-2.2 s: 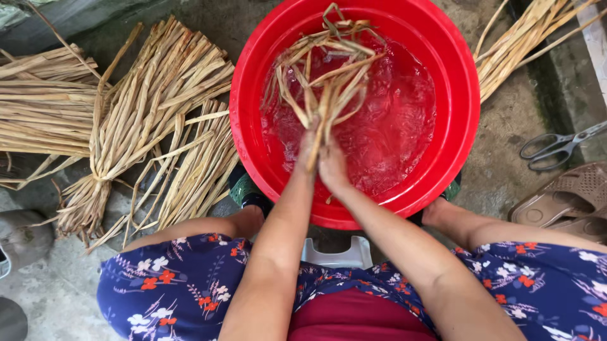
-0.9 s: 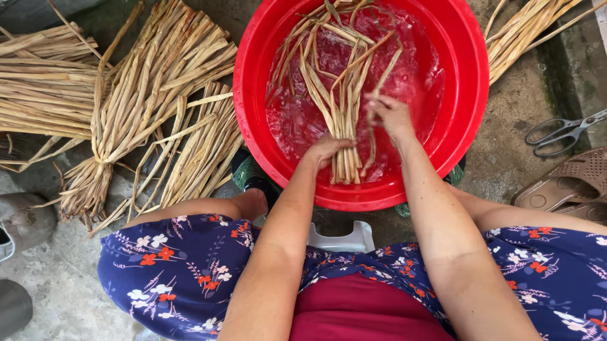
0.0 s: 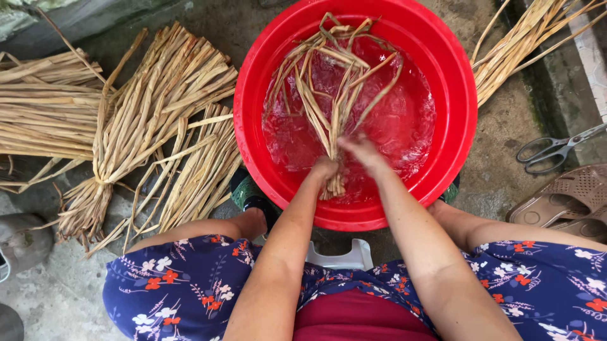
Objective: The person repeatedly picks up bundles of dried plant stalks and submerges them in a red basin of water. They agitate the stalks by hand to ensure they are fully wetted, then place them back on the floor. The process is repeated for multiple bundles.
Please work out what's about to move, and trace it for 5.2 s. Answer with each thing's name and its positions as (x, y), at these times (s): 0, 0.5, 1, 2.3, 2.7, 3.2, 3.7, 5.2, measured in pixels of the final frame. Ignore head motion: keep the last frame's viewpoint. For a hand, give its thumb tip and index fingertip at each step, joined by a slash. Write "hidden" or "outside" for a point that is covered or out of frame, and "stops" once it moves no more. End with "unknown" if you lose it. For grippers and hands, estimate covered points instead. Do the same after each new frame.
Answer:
bundle of dried plant stalks: (334, 102) (358, 106) (343, 87) (341, 93) (396, 58) (336, 63) (336, 101) outside
left hand: (344, 168)/(340, 164) (357, 178)/(354, 168) (310, 132)/(311, 131) (329, 107)/(332, 104) (244, 65)/(266, 62) (325, 115)/(288, 119) (375, 142)/(368, 150) (301, 109)/(291, 106)
right hand: (339, 138)/(357, 130) (356, 122)/(353, 119) (406, 105)/(389, 108) (351, 188)/(362, 189) (477, 113)/(478, 98) (353, 122)/(349, 127) (362, 181)/(363, 179) (580, 61)/(600, 59)

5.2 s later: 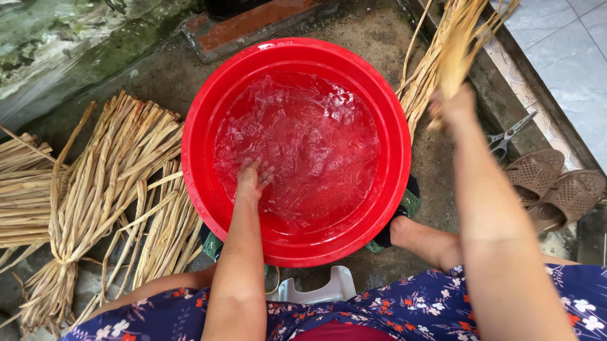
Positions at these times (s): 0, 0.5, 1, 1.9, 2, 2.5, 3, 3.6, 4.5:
bundle of dried plant stalks: (457, 52) (441, 53) hidden hidden hidden hidden hidden hidden hidden
bundle of dried plant stalks: hidden hidden hidden (204, 242) (202, 241) (111, 233) (125, 157) (280, 126) (285, 135)
left hand: (259, 160)/(252, 158) (216, 130)/(211, 127) (77, 169)/(54, 148) (216, 247)/(195, 241) (205, 239)/(185, 237) (119, 247)/(101, 232) (170, 162)/(182, 141) (289, 179)/(281, 168) (294, 162)/(306, 162)
right hand: (436, 93)/(450, 88) (400, 130)/(406, 128) (398, 84)/(402, 73) (415, 96)/(421, 92) (414, 96)/(418, 91) (397, 92)/(396, 89) (371, 88)/(368, 80) (328, 151)/(336, 130) (299, 166)/(294, 174)

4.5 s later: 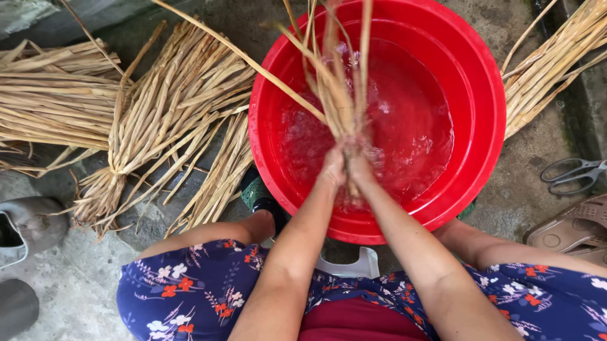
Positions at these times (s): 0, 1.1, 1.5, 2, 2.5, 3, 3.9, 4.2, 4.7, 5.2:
bundle of dried plant stalks: (341, 104) (338, 104) (330, 89) (326, 91) (330, 99) (372, 104) (347, 126) (370, 126) (396, 142) (374, 158)
left hand: (343, 136)/(355, 139) (363, 164)/(357, 158) (345, 134)/(354, 136) (334, 132)/(351, 138) (342, 135)/(339, 141) (389, 196)/(390, 184) (337, 121)/(360, 119) (380, 133)/(383, 136) (379, 143)/(382, 151) (365, 128)/(386, 133)
right hand: (348, 143)/(339, 149) (381, 169)/(382, 171) (330, 152)/(343, 131) (343, 146)/(341, 146) (326, 157)/(335, 144) (380, 147)/(382, 149) (335, 143)/(340, 129) (387, 125)/(384, 125) (389, 135)/(388, 138) (385, 128)/(380, 132)

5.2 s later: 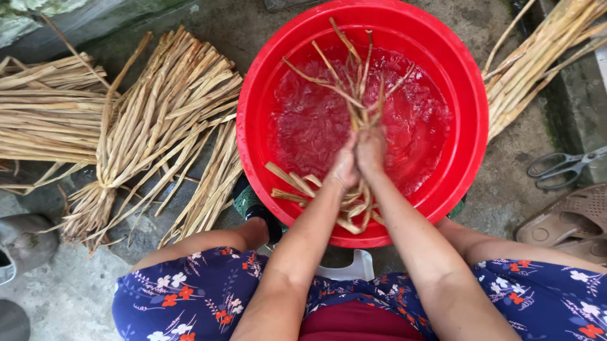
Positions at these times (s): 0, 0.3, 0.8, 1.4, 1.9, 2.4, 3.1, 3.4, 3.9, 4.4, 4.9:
bundle of dried plant stalks: (358, 156) (341, 164) (359, 197) (336, 194) (332, 190) (332, 190) (342, 186) (308, 163) (312, 165) (345, 178) (376, 119)
left hand: (348, 128)/(369, 132) (331, 123)/(350, 128) (392, 199)/(391, 188) (352, 136)/(369, 137) (349, 138)/(363, 143) (357, 143)/(366, 146) (307, 101)/(332, 115) (331, 132)/(349, 141) (320, 130)/(341, 126) (362, 180)/(346, 163) (380, 158)/(378, 136)
right hand: (367, 127)/(363, 131) (344, 135)/(346, 126) (375, 135)/(375, 131) (373, 116)/(385, 99) (357, 131)/(355, 117) (365, 130)/(383, 109) (419, 119)/(408, 121) (325, 147)/(340, 122) (329, 140)/(327, 127) (375, 136)/(373, 141) (370, 39)/(368, 38)

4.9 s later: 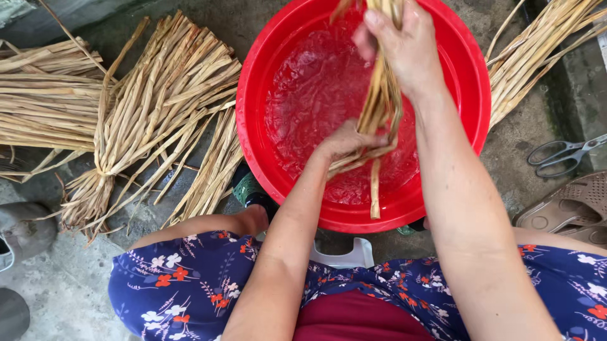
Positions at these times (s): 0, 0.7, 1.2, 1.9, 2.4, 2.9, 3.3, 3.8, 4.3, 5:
bundle of dried plant stalks: (377, 104) (335, 85) (323, 92) (330, 98) (336, 100) (340, 103) stops
left hand: (381, 143)/(379, 123) (341, 122)/(352, 120) (318, 119)/(325, 124) (327, 140)/(323, 140) (332, 157)/(328, 151) (345, 153)/(338, 147) (346, 155)/(342, 148) (346, 151)/(336, 142) (351, 150)/(341, 145) (352, 165)/(350, 156)
right hand: (373, 22)/(371, 21) (342, 126)/(345, 118) (345, 140)/(344, 132) (349, 152)/(350, 152) (347, 156)/(346, 150) (358, 168)/(357, 163) (359, 155)/(355, 149) (368, 160)/(364, 151) (362, 164)/(361, 160) (363, 127)/(371, 131)

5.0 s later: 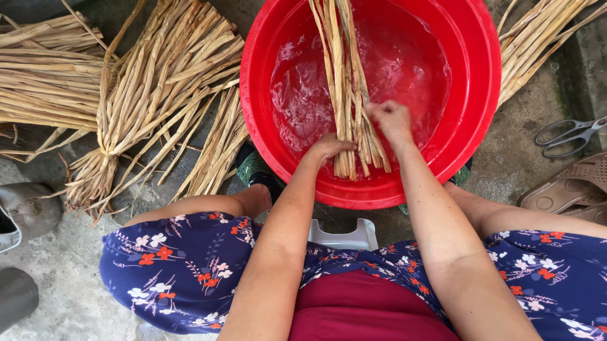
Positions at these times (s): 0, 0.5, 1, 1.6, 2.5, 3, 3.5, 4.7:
bundle of dried plant stalks: (345, 85) (347, 82) (343, 79) (342, 64) (369, 65) (344, 56) (330, 63) (560, 34)
left hand: (355, 149)/(353, 141) (356, 144)/(354, 136) (365, 157)/(370, 142) (344, 133)/(325, 125) (274, 36)/(281, 36) (335, 110)/(331, 111) (350, 103)/(351, 104) (278, 62)/(283, 60)
right hand: (367, 110)/(374, 115) (371, 142)/(373, 143) (343, 136)/(344, 134) (352, 149)/(352, 146) (448, 104)/(442, 87) (353, 156)/(352, 150) (350, 151)/(355, 154) (528, 66)/(535, 63)

